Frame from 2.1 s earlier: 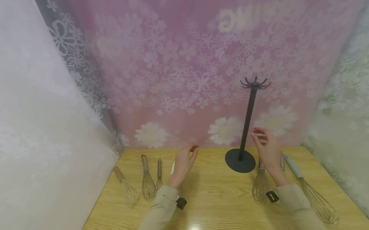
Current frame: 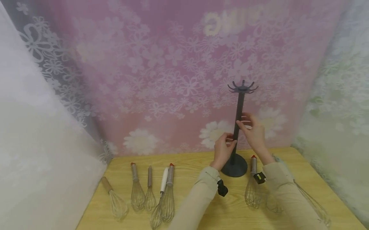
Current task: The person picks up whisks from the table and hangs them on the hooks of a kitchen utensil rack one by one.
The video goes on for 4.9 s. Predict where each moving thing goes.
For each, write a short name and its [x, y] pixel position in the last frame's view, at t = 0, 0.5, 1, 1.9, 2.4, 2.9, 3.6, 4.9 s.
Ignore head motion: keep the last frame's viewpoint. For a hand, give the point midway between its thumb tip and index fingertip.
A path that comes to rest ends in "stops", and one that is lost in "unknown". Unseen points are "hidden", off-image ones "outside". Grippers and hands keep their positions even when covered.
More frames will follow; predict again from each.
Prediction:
black utensil rack with hooks: [237, 130] [237, 130] [235, 132] [232, 134] [229, 135] [227, 137] [223, 139] [217, 141]
left hand: [239, 137] [239, 138] [238, 138] [234, 141] [232, 143] [230, 144] [227, 146] [221, 148]
right hand: [242, 117] [242, 117] [241, 118] [237, 120] [234, 122] [231, 123] [228, 125] [221, 127]

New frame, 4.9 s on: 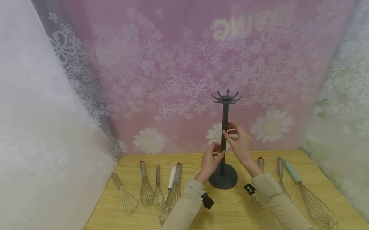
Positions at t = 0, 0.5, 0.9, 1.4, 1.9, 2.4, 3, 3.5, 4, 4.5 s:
black utensil rack with hooks: [224, 141] [222, 141] [220, 142] [218, 143] [215, 144] [213, 145] [210, 146] [208, 148] stops
left hand: [228, 148] [226, 149] [224, 149] [222, 150] [220, 152] [217, 152] [214, 154] [213, 156] [213, 158] [214, 159]
right hand: [228, 127] [226, 128] [224, 129] [221, 130] [219, 131] [216, 132] [213, 134] [212, 136] [212, 137] [212, 139]

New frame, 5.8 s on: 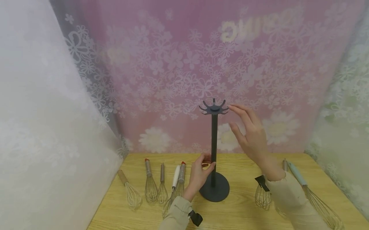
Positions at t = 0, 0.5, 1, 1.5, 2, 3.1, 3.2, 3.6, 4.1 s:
left hand: [219, 159] [218, 160] [218, 160] [213, 153] [199, 147] [186, 149] [187, 151] [189, 158] [188, 166]
right hand: [232, 114] [222, 112] [223, 112] [223, 112] [223, 112] [219, 114] stops

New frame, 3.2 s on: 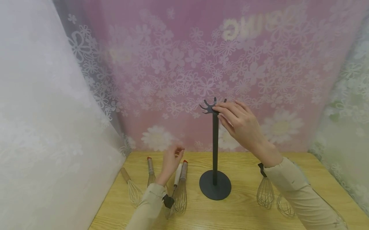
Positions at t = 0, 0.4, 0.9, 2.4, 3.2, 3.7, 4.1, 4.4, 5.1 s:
steel whisk with red tip: [182, 186] [182, 186] [182, 186] [188, 181] [190, 177] [191, 173] [191, 166] [191, 164] [192, 156]
left hand: [188, 150] [190, 157] [190, 165] [195, 168] [196, 162] [196, 159] [195, 155] [196, 153] [197, 145]

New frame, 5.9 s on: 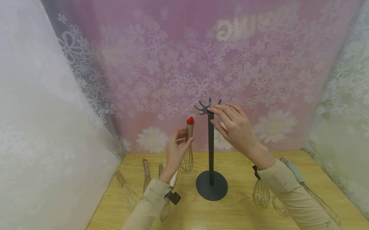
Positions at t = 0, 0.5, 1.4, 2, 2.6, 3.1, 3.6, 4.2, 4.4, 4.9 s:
steel whisk with red tip: [189, 145] [188, 136] [189, 124] [187, 117] [190, 119] [195, 124] [201, 130] stops
left hand: [194, 134] [194, 124] [196, 114] [194, 112] [197, 115] [202, 119] [207, 120] [208, 121] [207, 120] [206, 119]

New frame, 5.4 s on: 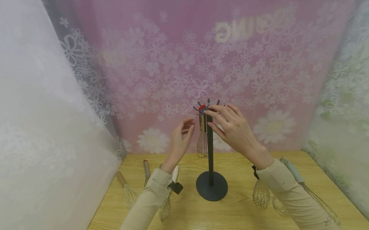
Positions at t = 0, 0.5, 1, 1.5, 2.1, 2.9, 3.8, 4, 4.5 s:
whisk with white handle: [170, 194] [170, 194] [170, 194] [170, 194] [170, 194] [170, 194] [169, 186] stops
left hand: [198, 122] [191, 128] [185, 140] [180, 148] [179, 158] [179, 168] [179, 173] stops

